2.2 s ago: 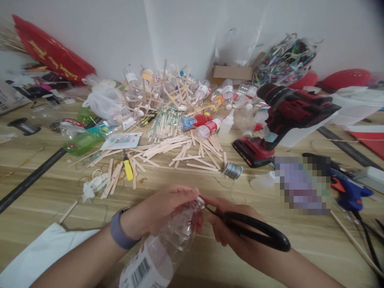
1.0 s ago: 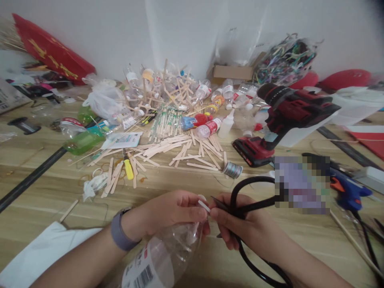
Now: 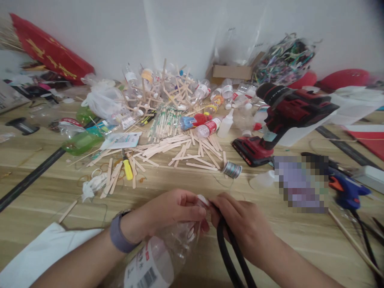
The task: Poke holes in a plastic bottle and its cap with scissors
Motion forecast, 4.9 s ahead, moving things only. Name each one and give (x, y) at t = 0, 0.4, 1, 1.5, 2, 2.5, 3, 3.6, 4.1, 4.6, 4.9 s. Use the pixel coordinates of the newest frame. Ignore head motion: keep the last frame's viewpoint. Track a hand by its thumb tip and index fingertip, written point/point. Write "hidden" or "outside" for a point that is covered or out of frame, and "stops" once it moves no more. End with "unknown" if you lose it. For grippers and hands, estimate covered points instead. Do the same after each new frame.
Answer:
clear plastic bottle with white and red label: (156, 258) (152, 250) (154, 235) (177, 232) (187, 270) (170, 215) (169, 221) (178, 228) (178, 227) (178, 232) (178, 233)
black scissors: (222, 220) (226, 204) (224, 205) (233, 210) (233, 249) (228, 203) (223, 198) (216, 209) (216, 203) (214, 203) (212, 205)
left hand: (216, 219)/(212, 228) (204, 196)/(203, 199) (180, 165)/(182, 164) (174, 155)/(181, 157) (180, 211)/(197, 202) (157, 172)/(177, 171) (160, 181)/(180, 180) (171, 191)/(185, 184) (171, 196)/(183, 181) (178, 206)/(183, 181) (179, 208)/(182, 182)
right hand: (219, 206)/(206, 205) (227, 198)/(220, 198) (231, 201)/(220, 204) (210, 200)/(206, 208) (202, 250)/(205, 214) (208, 190)/(212, 188) (208, 196)/(207, 204) (205, 200)/(200, 205) (204, 201)/(202, 207) (205, 199)/(206, 210) (207, 200)/(202, 209)

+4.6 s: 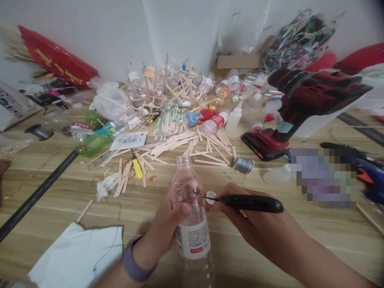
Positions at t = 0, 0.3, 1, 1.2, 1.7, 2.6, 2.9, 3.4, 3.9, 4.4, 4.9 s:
clear plastic bottle with white and red label: (193, 230) (193, 232) (192, 232) (192, 232) (192, 232) (186, 232) (186, 232) (184, 231) (182, 230) stops
black scissors: (228, 201) (227, 202) (227, 204) (227, 205) (224, 213) (222, 215) (228, 210) (226, 209) (221, 207) (218, 221) (219, 219)
left hand: (191, 204)/(194, 178) (193, 206)/(193, 180) (187, 202)/(193, 181) (187, 201)/(193, 180) (191, 203)/(193, 181) (194, 203)/(189, 181) (197, 205)/(188, 180) (196, 200)/(189, 181) (195, 199)/(189, 183) (194, 197)/(190, 185) (194, 197)/(191, 186)
right hand: (218, 197)/(220, 207) (220, 197)/(216, 207) (219, 202)/(217, 211) (219, 202)/(214, 210) (224, 203)/(218, 212) (218, 204)/(213, 213) (207, 205)/(214, 224) (207, 204)/(213, 221) (209, 206)/(209, 217) (212, 205)/(205, 211) (216, 207)/(205, 210)

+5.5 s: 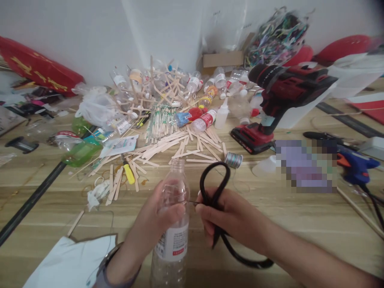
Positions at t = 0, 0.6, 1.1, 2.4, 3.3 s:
clear plastic bottle with white and red label: (172, 232) (162, 237) (167, 238) (162, 271) (154, 265)
black scissors: (212, 208) (215, 220) (212, 222) (223, 231) (261, 244)
left hand: (185, 203)/(179, 183) (163, 190)/(180, 186) (172, 194)/(186, 190) (185, 238)/(182, 189) (152, 205)/(176, 184)
right hand: (195, 207)/(199, 219) (215, 203)/(195, 197) (211, 209)/(192, 201) (200, 234)/(199, 240) (302, 216)/(283, 202)

